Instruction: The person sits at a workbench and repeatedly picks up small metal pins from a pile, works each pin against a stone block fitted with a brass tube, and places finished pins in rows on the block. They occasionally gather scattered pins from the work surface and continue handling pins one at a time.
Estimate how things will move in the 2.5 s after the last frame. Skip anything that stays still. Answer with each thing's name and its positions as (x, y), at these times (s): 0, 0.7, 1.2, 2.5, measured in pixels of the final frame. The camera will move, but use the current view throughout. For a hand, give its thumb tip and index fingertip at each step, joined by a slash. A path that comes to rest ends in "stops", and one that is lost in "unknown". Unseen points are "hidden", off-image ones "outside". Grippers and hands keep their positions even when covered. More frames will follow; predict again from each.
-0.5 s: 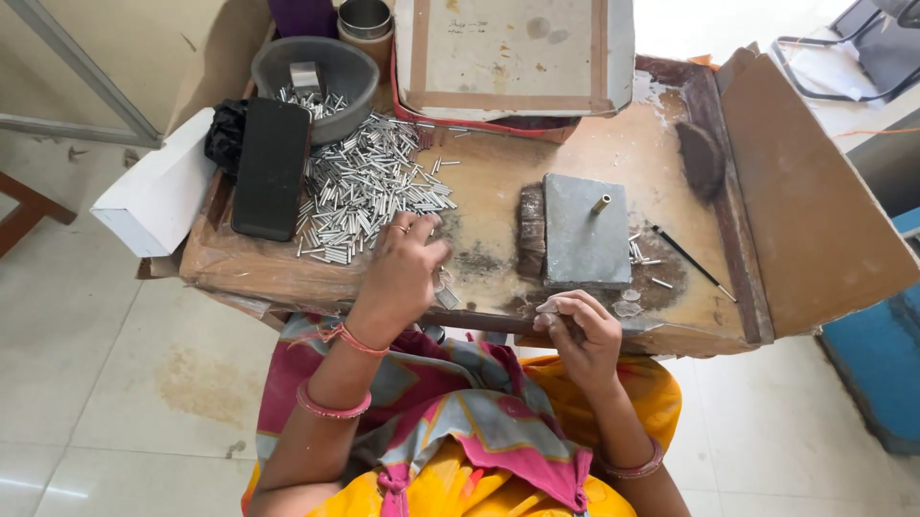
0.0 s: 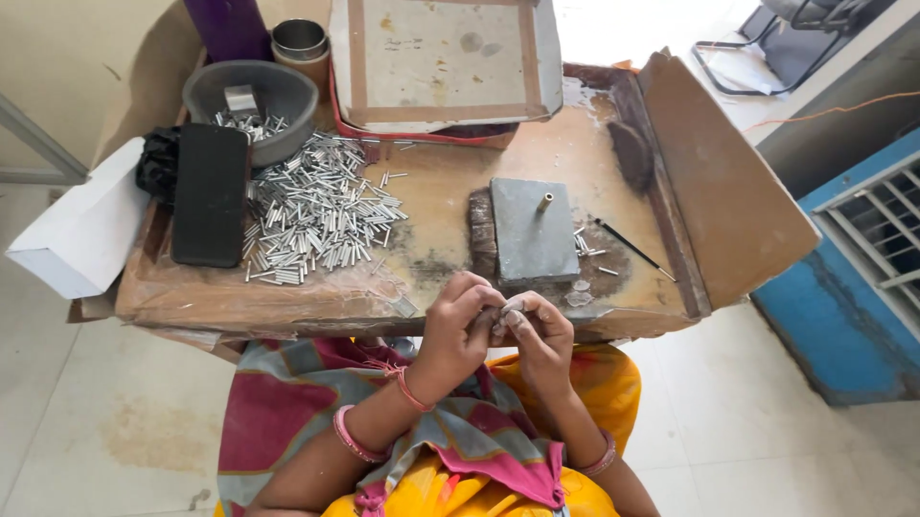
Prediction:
small metal pin: (505, 307) (516, 322) stops
left hand: (485, 318)/(499, 305) (499, 338)/(509, 322) (509, 334)/(498, 327) (510, 328)/(503, 324)
right hand: (513, 317)/(509, 312) (524, 336)/(520, 320) (539, 332)/(536, 322) (532, 330)/(528, 315)

